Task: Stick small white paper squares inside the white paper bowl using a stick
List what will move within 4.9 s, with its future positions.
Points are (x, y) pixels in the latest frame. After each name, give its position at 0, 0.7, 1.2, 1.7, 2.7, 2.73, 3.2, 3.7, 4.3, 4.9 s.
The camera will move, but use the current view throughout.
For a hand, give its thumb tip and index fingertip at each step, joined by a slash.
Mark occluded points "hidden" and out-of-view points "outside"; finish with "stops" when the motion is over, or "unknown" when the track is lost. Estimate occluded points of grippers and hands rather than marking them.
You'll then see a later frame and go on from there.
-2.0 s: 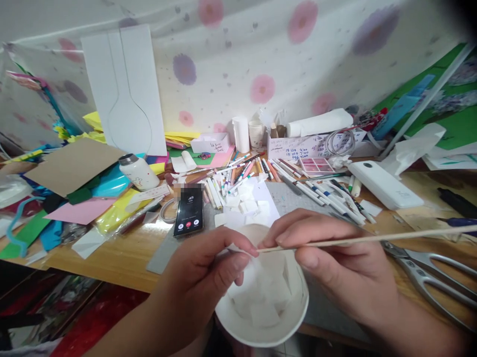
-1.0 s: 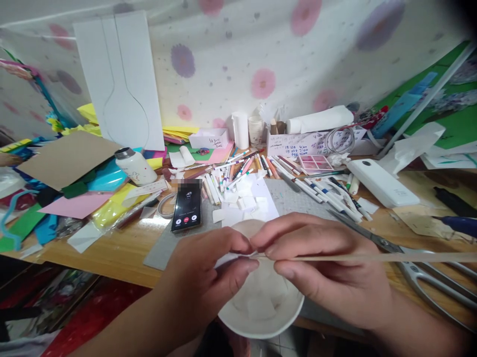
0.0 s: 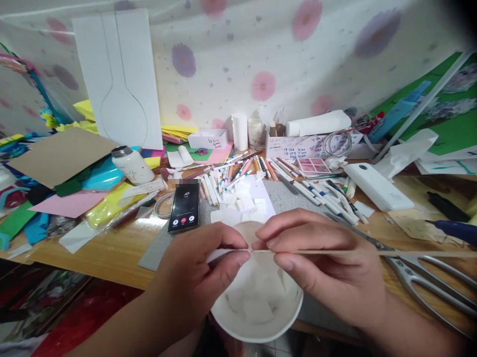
thin wooden stick with green print: (365, 253) (360, 249) (359, 255) (353, 254) (355, 252) (355, 251) (354, 246) (358, 247) (359, 254) (358, 251)
small white paper square: (227, 254) (231, 253) (230, 249) (233, 255) (237, 257) (237, 257) (235, 256) (232, 245) (232, 252) (230, 250)
left hand: (238, 247)/(240, 259) (239, 248)/(240, 262) (235, 247)/(238, 256) (241, 252)/(238, 271) (245, 253)/(243, 266) (245, 253)/(244, 266) (240, 247)/(239, 259) (233, 236)/(235, 250) (236, 247)/(239, 247) (240, 249)/(237, 250)
right hand: (272, 255)/(264, 260) (270, 259)/(264, 262) (271, 266)/(266, 267) (272, 270)/(266, 265) (271, 262)/(266, 265) (270, 262)/(265, 265) (272, 263)/(267, 265) (270, 268)/(262, 270) (269, 261)/(259, 259) (270, 255)/(259, 260)

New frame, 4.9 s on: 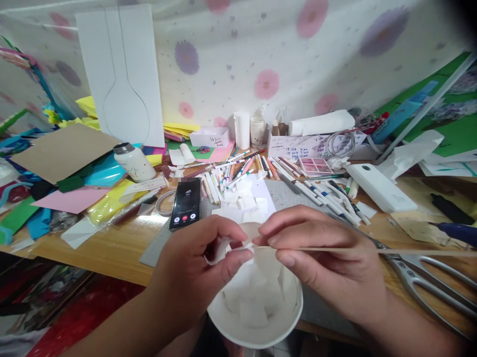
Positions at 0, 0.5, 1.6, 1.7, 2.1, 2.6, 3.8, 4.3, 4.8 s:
thin wooden stick with green print: (365, 251) (363, 253) (362, 262) (362, 264) (358, 266) (358, 266) (370, 236) (375, 263) (368, 215)
small white paper square: (233, 248) (230, 246) (230, 251) (230, 251) (229, 253) (230, 253) (226, 231) (232, 242) (214, 242)
left hand: (242, 247)/(239, 248) (236, 241)/(238, 252) (236, 246)/(238, 265) (237, 247)/(238, 267) (239, 249)/(238, 268) (244, 253)/(238, 272) (224, 227)/(224, 228) (238, 240)/(237, 259) (224, 236)/(220, 253)
right hand: (273, 253)/(263, 258) (276, 262)/(268, 261) (269, 266)/(262, 266) (269, 269)/(262, 270) (270, 270)/(261, 271) (268, 270)/(262, 273) (270, 244)/(267, 250) (269, 251)/(260, 259) (283, 252)/(283, 260)

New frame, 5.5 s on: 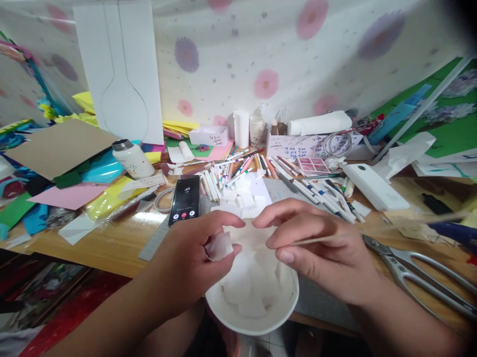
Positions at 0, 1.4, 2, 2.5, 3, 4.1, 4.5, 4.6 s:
thin wooden stick with green print: (369, 229) (352, 225) (349, 236) (353, 256) (354, 262) (350, 231) stops
small white paper square: (219, 246) (234, 232) (227, 222) (230, 226) (230, 224) (236, 240) stops
left hand: (238, 245)/(239, 232) (243, 229)/(239, 248) (239, 216)/(235, 235) (245, 220)/(237, 237) (244, 216)/(238, 237) (250, 240)/(242, 261) (251, 244)/(242, 264) (251, 245)/(242, 265)
right hand: (273, 255)/(270, 264) (278, 234)/(271, 226) (264, 237)/(266, 236) (267, 242)/(263, 244) (265, 248)/(262, 245) (270, 246)/(273, 243) stops

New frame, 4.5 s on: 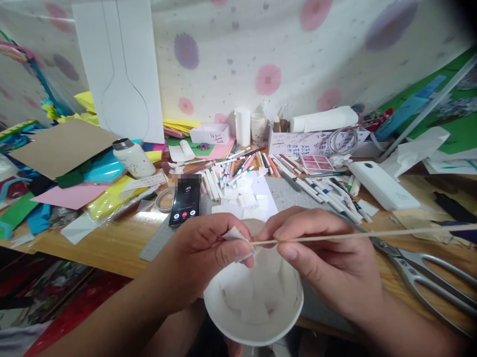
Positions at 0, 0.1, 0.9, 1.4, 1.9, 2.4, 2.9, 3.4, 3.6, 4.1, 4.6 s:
thin wooden stick with green print: (364, 235) (364, 235) (362, 235) (359, 239) (362, 233) (362, 229) (348, 223) (356, 225) (347, 225) (345, 227) (348, 193)
small white paper square: (238, 242) (238, 242) (238, 243) (238, 244) (239, 246) (240, 250) (243, 249) (245, 247) (242, 245) (252, 253) hidden
left hand: (252, 247)/(243, 267) (252, 248)/(243, 268) (253, 247)/(244, 268) (253, 247)/(244, 267) (252, 250)/(244, 269) (254, 252)/(241, 270) (251, 245)/(243, 269) (250, 243)/(252, 256) (249, 242)/(246, 243) (255, 245)/(245, 255) (218, 230)/(216, 245)
right hand: (274, 250)/(275, 251) (274, 251)/(275, 251) (274, 251)/(276, 249) (273, 253)/(275, 256) (273, 256)/(273, 259) (276, 261)/(277, 266) (266, 258)/(269, 264) (265, 250)/(268, 255) (265, 251)/(267, 256) (264, 245)/(267, 250) (286, 216)/(290, 222)

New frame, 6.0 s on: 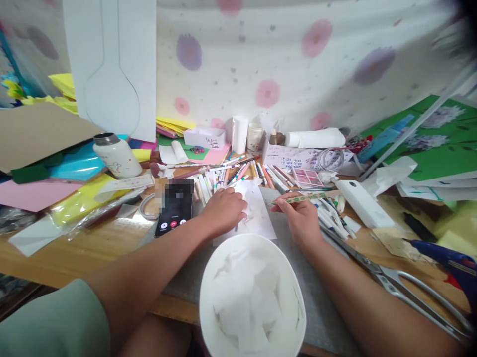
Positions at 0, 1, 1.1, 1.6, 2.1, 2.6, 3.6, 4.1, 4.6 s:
thin wooden stick with green print: (304, 196) (302, 194) (300, 195) (292, 202) (283, 203) (300, 198) (289, 201) (289, 204) (293, 203)
small stack of white paper squares: (238, 209) (238, 203) (240, 205) (241, 201) (246, 206) (252, 208) (251, 212) stops
left hand: (245, 216)/(242, 212) (242, 199)/(240, 190) (243, 199)/(240, 191) (243, 198)/(239, 194) (251, 208)/(249, 204) (231, 217)/(239, 205) (153, 244)/(167, 242) (153, 240)/(171, 232) (160, 212)/(172, 206)
right hand: (277, 196)/(277, 191) (269, 196)/(267, 190) unknown

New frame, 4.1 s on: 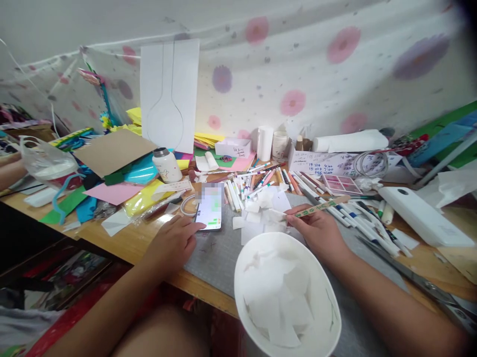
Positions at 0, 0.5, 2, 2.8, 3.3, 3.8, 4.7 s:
left hand: (191, 233)/(204, 228) (197, 209)/(205, 205) (192, 208)/(194, 202) (189, 212)/(200, 221) (189, 212)/(202, 218) (195, 224)/(211, 229) (193, 210)/(204, 210)

